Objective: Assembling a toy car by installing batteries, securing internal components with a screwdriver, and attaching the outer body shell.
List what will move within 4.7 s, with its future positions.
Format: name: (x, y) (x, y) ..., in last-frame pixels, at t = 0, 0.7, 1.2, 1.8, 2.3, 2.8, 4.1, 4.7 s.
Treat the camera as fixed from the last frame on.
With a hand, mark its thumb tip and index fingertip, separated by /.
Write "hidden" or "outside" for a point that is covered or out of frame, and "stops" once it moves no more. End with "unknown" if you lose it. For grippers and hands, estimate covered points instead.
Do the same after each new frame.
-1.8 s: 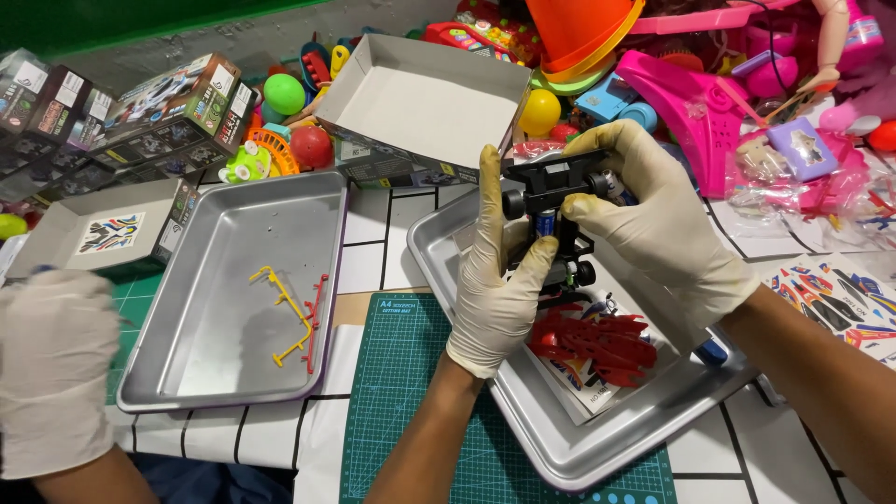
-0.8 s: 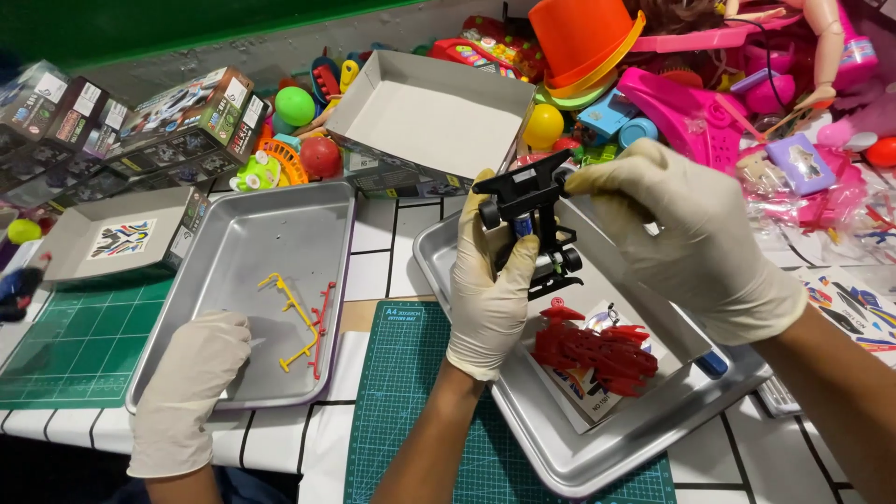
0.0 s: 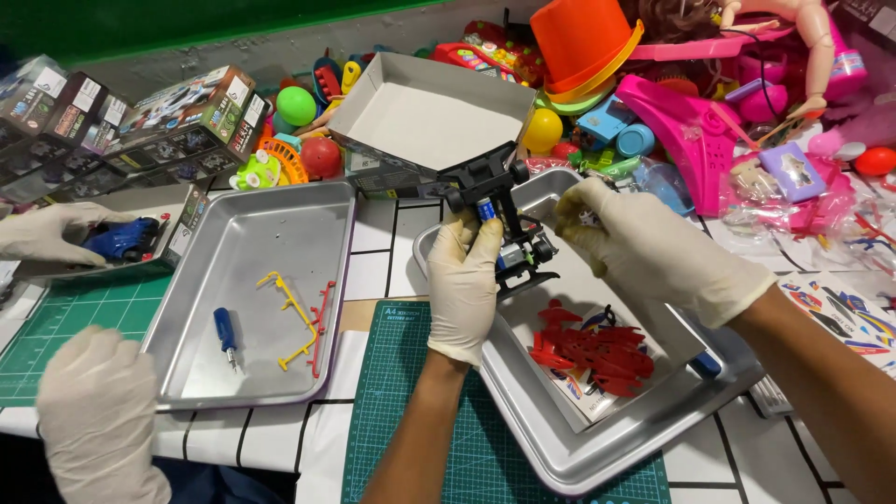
black toy car chassis: (501, 217) (529, 225) (527, 222) (511, 236) (524, 230) (545, 227) stops
white and blue AA battery: (588, 220) (558, 206) (534, 216) (511, 227) (527, 224) hidden (547, 238) (550, 236)
blue-handled screwdriver: (703, 364) (703, 364) (703, 364) (703, 364) (708, 296) (713, 235) (586, 220) (599, 217)
left hand: (503, 215)/(490, 197) (527, 232)/(523, 214) (527, 235)/(521, 205) (501, 225)/(505, 216) (533, 234)/(531, 212) (562, 246)/(555, 219) (556, 245)/(548, 223) (554, 246)/(549, 222)
right hand: (570, 235)/(564, 219) (553, 226)/(553, 183) (542, 222)/(536, 192) (624, 236)/(605, 208) (693, 372)/(727, 348) (754, 257)/(741, 230) (615, 225)/(609, 185) (626, 216)/(622, 181)

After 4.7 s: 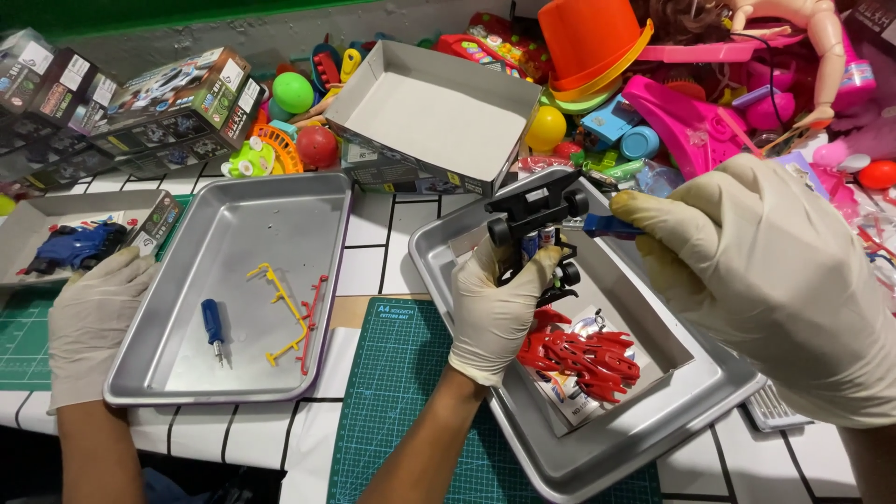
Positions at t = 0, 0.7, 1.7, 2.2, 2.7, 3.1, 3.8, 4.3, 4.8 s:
blue-handled screwdriver: (605, 225) (601, 230) (612, 231) (630, 255) (626, 259) (620, 259) (632, 258) (616, 256) (610, 254)
left hand: (553, 250)/(549, 225) (558, 249)/(553, 225) (562, 254)/(554, 235) (567, 255)/(564, 237) (563, 256)/(560, 232) (564, 253)/(561, 226) (565, 253)/(557, 228) (565, 253)/(561, 230) (565, 257)/(561, 237)
right hand: (630, 224)/(627, 188) (627, 231)/(620, 192) (599, 227)/(626, 203) (604, 254)/(624, 232) (610, 270)/(620, 245) (609, 260)/(628, 247) (618, 271)/(638, 246) (612, 259)/(631, 245) (612, 249)/(625, 244)

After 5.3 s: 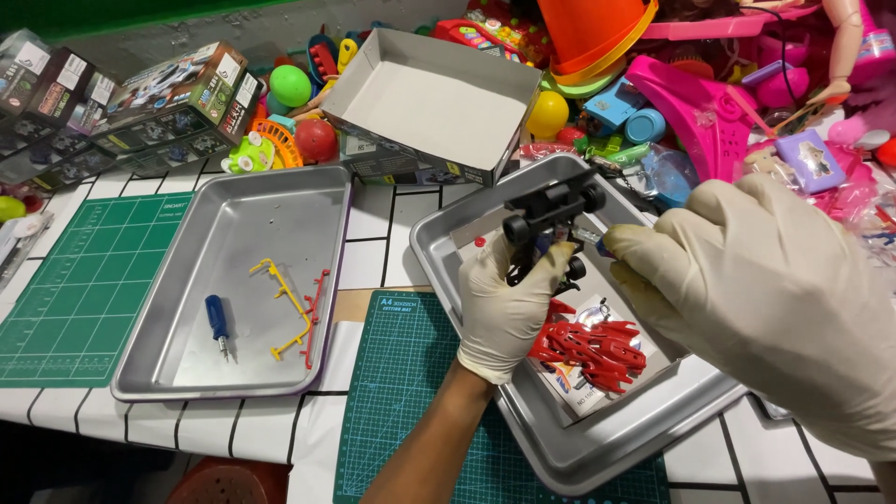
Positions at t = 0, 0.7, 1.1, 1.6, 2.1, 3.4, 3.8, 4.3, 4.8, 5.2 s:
black toy car chassis: (547, 224) (553, 228) (537, 223) (540, 224) (541, 226) (565, 258) (567, 257) (577, 262) (565, 254) (579, 261)
blue-handled screwdriver: (605, 246) (619, 255) (621, 285) (660, 266) (698, 254) (650, 229) (647, 239) (645, 246) (639, 246) (652, 253)
left hand: (563, 244)/(562, 226) (567, 247)/(560, 222) (553, 237)/(546, 217) (562, 242)/(555, 218) (561, 241)/(557, 220) (601, 262)/(585, 246) (602, 266)/(589, 244) (607, 272)/(595, 256) (604, 260)/(592, 246) (610, 273)/(599, 259)
right hand: (610, 248)/(648, 248) (582, 278)/(609, 212) (614, 240)/(630, 243) (625, 221)/(637, 201) (662, 203)/(659, 183) (624, 234)/(623, 206) (617, 248)/(614, 236) (618, 256)/(617, 245) (612, 247)/(609, 235) (609, 261)/(614, 254)

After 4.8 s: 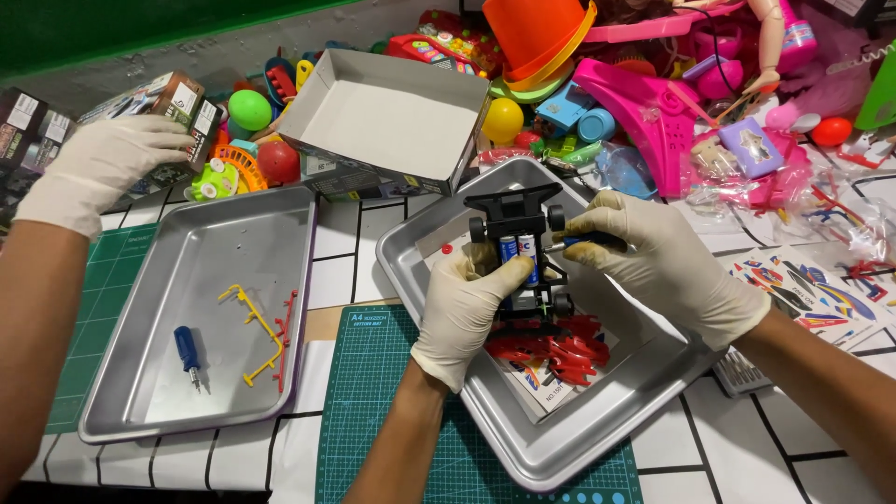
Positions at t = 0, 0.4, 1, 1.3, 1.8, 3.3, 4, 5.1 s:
blue-handled screwdriver: (591, 241) (603, 246) (598, 234) (595, 240) (595, 209) hidden hidden hidden
left hand: (554, 257)/(544, 244) (562, 269)/(552, 257) (548, 259)/(533, 232) (550, 260)/(538, 240) (548, 252)/(529, 228) (518, 254)/(515, 233) (522, 256)/(516, 230) (519, 253)/(517, 242)
right hand: (566, 244)/(563, 232) (563, 257)/(568, 250) (574, 238)/(572, 235) (573, 240)/(569, 235) (601, 211)/(581, 204) (580, 248)/(545, 230) (572, 251)/(549, 228) (571, 255)/(544, 232)

